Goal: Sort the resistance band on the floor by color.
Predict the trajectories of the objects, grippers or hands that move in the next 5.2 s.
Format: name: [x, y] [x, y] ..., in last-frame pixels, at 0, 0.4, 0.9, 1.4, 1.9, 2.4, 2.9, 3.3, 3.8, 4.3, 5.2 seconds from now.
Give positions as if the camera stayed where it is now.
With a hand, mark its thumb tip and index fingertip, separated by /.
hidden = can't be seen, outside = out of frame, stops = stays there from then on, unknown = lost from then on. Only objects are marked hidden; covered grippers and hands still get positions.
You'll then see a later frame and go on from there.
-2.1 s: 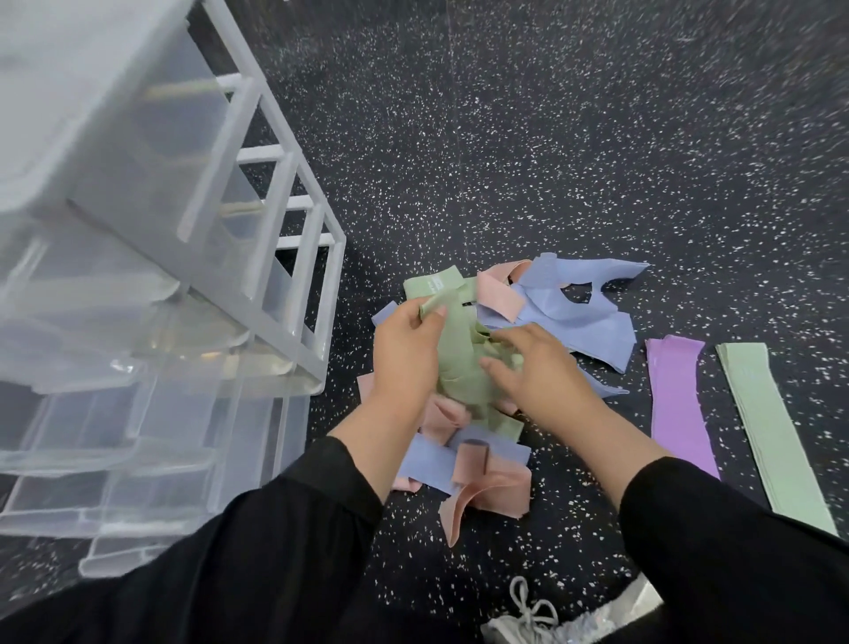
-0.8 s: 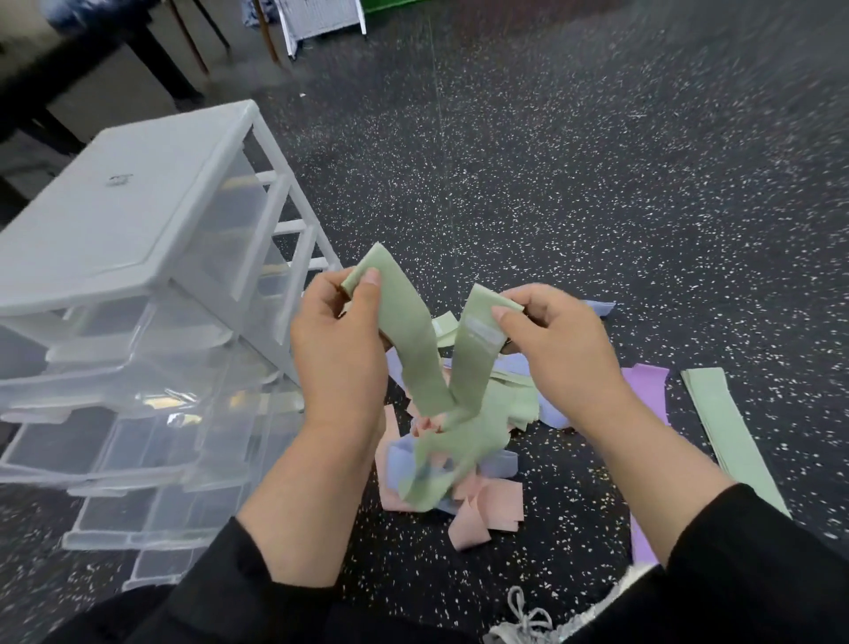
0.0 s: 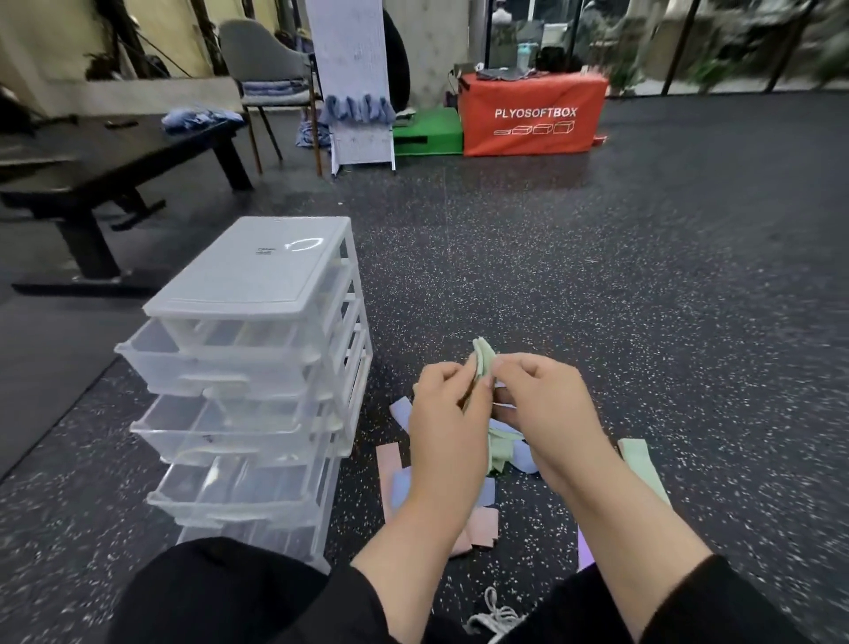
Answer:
green resistance band: [479, 357] [490, 398] [492, 416] [584, 399] [683, 420] [697, 467] [744, 394] [716, 433] [667, 517] [659, 485] [659, 485]
green resistance band: [487, 359] [494, 398] [498, 416] [586, 400] [684, 420] [700, 468] [746, 395] [717, 434] [669, 518] [661, 485] [661, 485]
green resistance band: hidden hidden [440, 487] [440, 487] [440, 487] [440, 487] [440, 487] [440, 487] [440, 487] [440, 487] [470, 478]
left hand: [483, 375]/[495, 371] [477, 403]/[509, 384] [519, 333]/[527, 341] [613, 278]/[605, 315] [680, 305]/[668, 323] [713, 378]/[700, 392] [776, 362]/[768, 367] [750, 343]/[742, 357] [665, 388]/[637, 386] [483, 463]/[478, 460] [465, 466]/[465, 473]
right hand: [495, 367]/[474, 375] [514, 364]/[499, 381] [549, 342]/[543, 329] [588, 367]/[585, 360] [707, 426]/[699, 416] [722, 489]/[711, 481] [695, 431]/[709, 419] [714, 470]/[704, 476] [695, 534]/[710, 532] [532, 422]/[529, 421] [483, 455]/[479, 449]

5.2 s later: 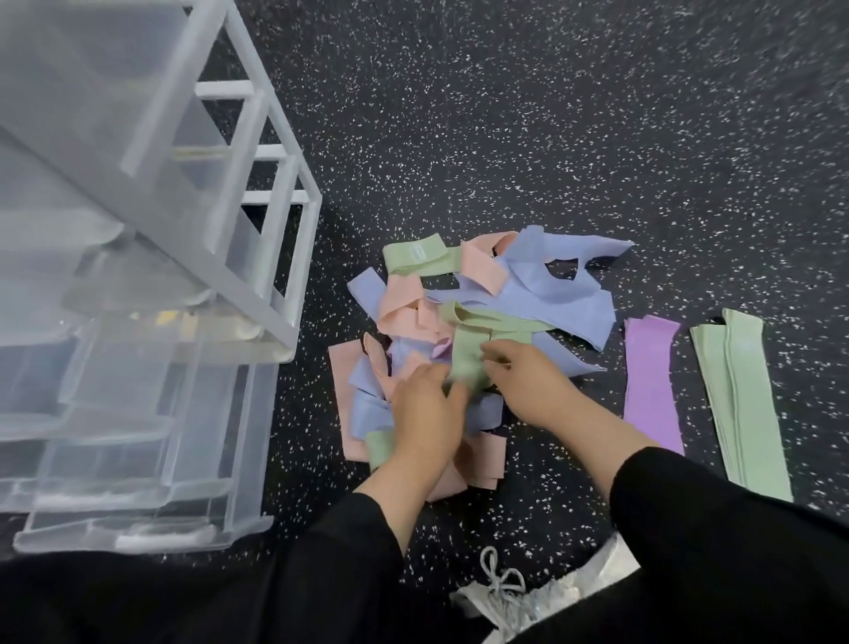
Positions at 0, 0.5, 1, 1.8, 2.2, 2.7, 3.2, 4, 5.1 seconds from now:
green resistance band: [467, 361] [456, 377] [446, 406] [402, 393] [412, 366] [446, 299] [446, 297] [369, 252] [375, 305]
green resistance band: [501, 323] [501, 323] [501, 323] [453, 315] [504, 265] [491, 268] [456, 293] [376, 251] [376, 304]
green resistance band: hidden hidden [509, 345] [509, 345] [509, 345] [509, 345] [507, 347] [504, 349] [486, 286]
left hand: [457, 383]/[458, 393] [449, 353]/[461, 371] [414, 326]/[435, 334] [371, 331]/[388, 332] [386, 294]/[412, 293] [433, 228]/[436, 278] [436, 260]/[455, 234] [345, 211]/[365, 203] [336, 274]/[363, 258]
right hand: [487, 365]/[481, 350] [472, 335]/[467, 311] [438, 359]/[410, 320] [457, 331]/[448, 316] [507, 236]/[501, 210] [514, 234]/[501, 221] [471, 247]/[447, 239] [502, 356]/[508, 319] [503, 267]/[494, 264]

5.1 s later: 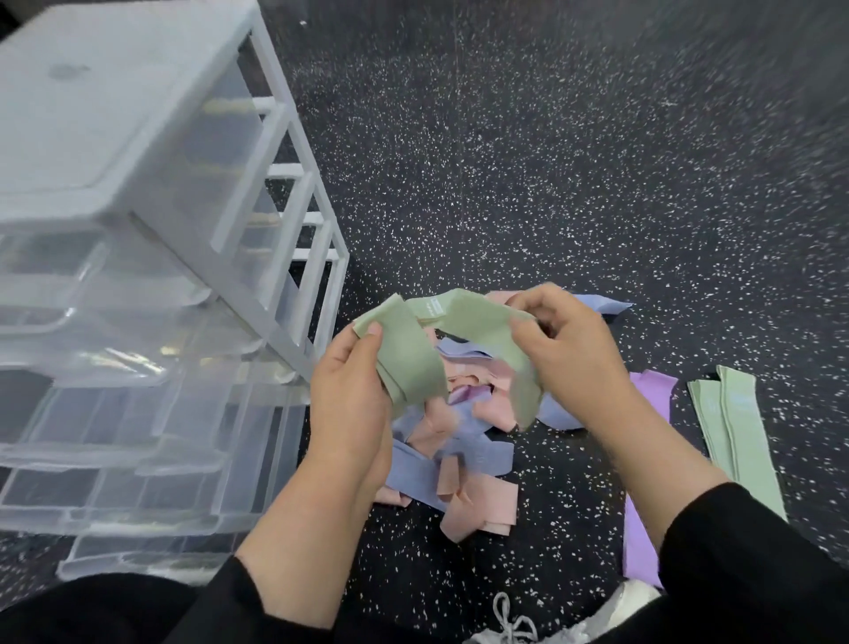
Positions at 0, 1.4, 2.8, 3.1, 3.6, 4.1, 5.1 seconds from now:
green resistance band: [405, 356] [604, 390] [829, 469] [763, 484] [757, 454] stops
green resistance band: [409, 356] [615, 398] [833, 471] [766, 485] [764, 455] stops
green resistance band: [501, 343] hidden outside [776, 489] [772, 455] stops
green resistance band: [431, 308] [431, 308] [431, 308] [431, 308] [431, 308] [431, 308] [453, 297]

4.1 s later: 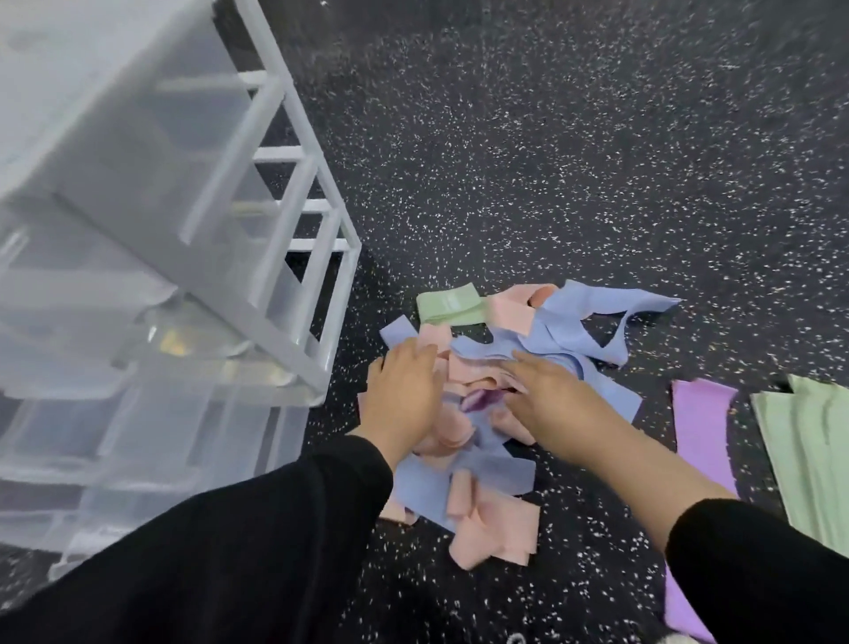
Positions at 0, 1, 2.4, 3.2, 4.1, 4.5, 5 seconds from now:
green resistance band: [451, 307] [471, 294] outside outside stops
purple resistance band: [480, 398] [480, 398] [480, 398] [480, 398] [480, 398] [473, 384] [479, 366]
left hand: [436, 367]/[431, 352] [448, 277]/[451, 286] outside [513, 439]/[507, 430] [472, 418]/[482, 390] [459, 373]/[468, 356] [464, 333]/[484, 336]
right hand: [510, 393]/[500, 366] [509, 374]/[511, 335] outside [585, 443]/[577, 404] [531, 453]/[526, 431] [523, 412]/[519, 391] [490, 390]/[498, 332]

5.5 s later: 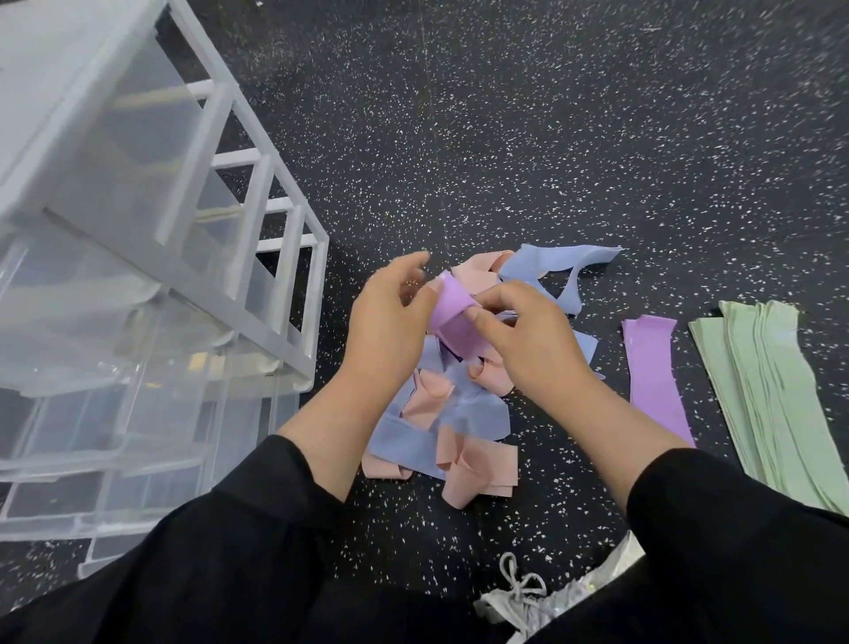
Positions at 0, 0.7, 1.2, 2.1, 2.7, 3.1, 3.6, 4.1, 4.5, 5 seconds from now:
purple resistance band: [455, 316] [455, 329] [425, 304] [385, 531] outside hidden hidden outside [810, 368] [671, 408]
left hand: [432, 281]/[439, 262] [442, 309]/[448, 295] [407, 283]/[436, 298] [268, 256]/[359, 221] unknown
right hand: [471, 308]/[469, 315] [469, 311]/[466, 320] [430, 334]/[434, 291] [472, 312]/[434, 385] unknown

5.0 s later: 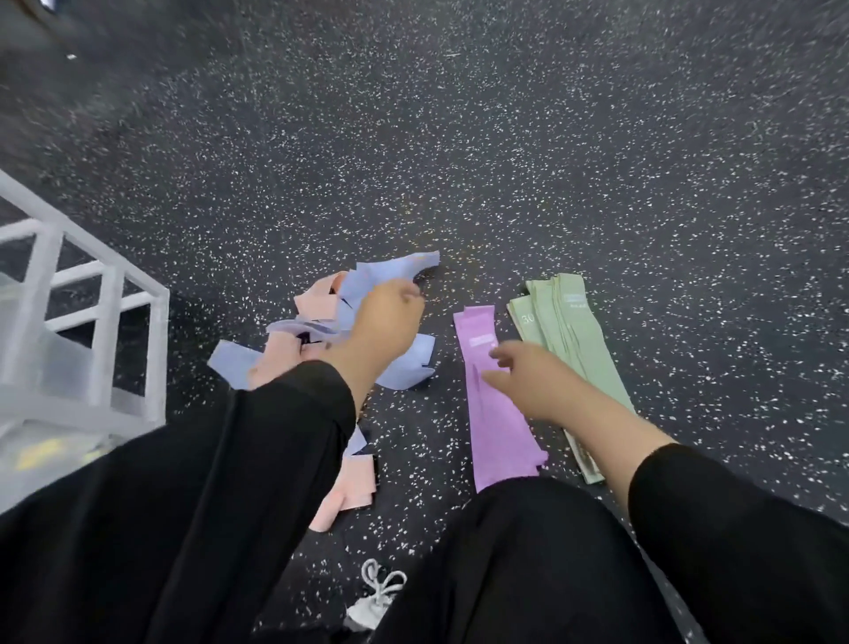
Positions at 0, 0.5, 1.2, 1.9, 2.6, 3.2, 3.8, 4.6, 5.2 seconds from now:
blue resistance band: [407, 361] [407, 361] [370, 345] [393, 348] [349, 314] [319, 324] [266, 308] outside outside
blue resistance band: hidden hidden [326, 356] [326, 356] [326, 356] [378, 358] [274, 315] hidden hidden
left hand: [413, 301]/[424, 294] [305, 423]/[312, 412] [335, 396]/[347, 372] [352, 379]/[356, 355] [363, 331]/[349, 298] [303, 306]/[316, 327] [253, 290]/[254, 326] outside outside
right hand: [484, 370]/[491, 350] [388, 361]/[390, 348] [375, 357]/[401, 346] [415, 347]/[423, 326] [351, 302]/[351, 312] [424, 369]/[426, 359] [338, 301]/[334, 304] outside unknown

